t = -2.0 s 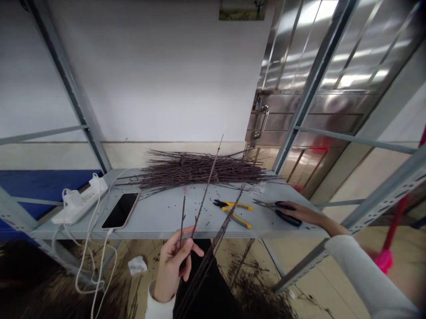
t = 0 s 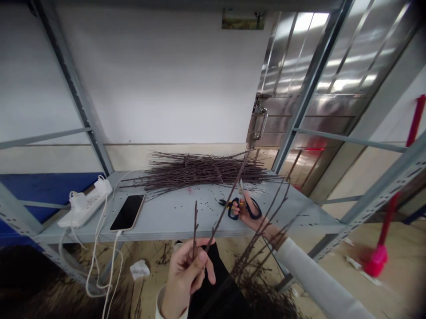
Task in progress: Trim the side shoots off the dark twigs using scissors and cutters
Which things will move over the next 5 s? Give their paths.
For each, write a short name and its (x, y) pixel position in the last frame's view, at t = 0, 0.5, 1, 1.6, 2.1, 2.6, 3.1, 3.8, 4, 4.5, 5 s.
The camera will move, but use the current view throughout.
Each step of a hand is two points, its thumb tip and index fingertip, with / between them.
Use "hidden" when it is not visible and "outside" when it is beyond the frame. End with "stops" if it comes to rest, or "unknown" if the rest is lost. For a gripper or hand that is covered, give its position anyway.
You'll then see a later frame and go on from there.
dark branching twig: (214, 231) (219, 237) (212, 229) (225, 232) (222, 231) (216, 227) (215, 227) (220, 230) (221, 231) (219, 230) (217, 224)
dark-handled scissors: (243, 201) (241, 208) (240, 208) (264, 207) (264, 202) (270, 194) (255, 214) (255, 217) (254, 217) (254, 214) (249, 214)
left hand: (204, 251)/(213, 241) (209, 253)/(218, 240) (209, 243)/(212, 232) (214, 248)/(220, 238) (210, 247)/(216, 238) (207, 244)/(210, 235) (205, 243)/(209, 234) (209, 247)/(214, 239) (211, 246)/(216, 239) (208, 246)/(214, 238) (208, 242)/(211, 235)
right hand: (246, 191)/(243, 204) (242, 195)/(239, 209) (252, 223)/(245, 215) (282, 228)/(268, 210) (280, 220)/(267, 203) (260, 198)/(275, 192) (259, 226)/(261, 218) (262, 236)/(261, 221) (262, 237)/(261, 220) (249, 223)/(263, 205) (241, 222)/(247, 208)

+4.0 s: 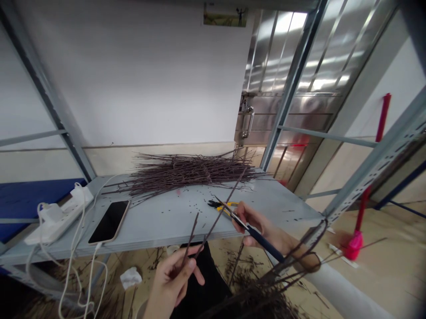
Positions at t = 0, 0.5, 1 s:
right hand: (245, 243)/(246, 223) (233, 227)/(247, 207) (227, 226)/(233, 210)

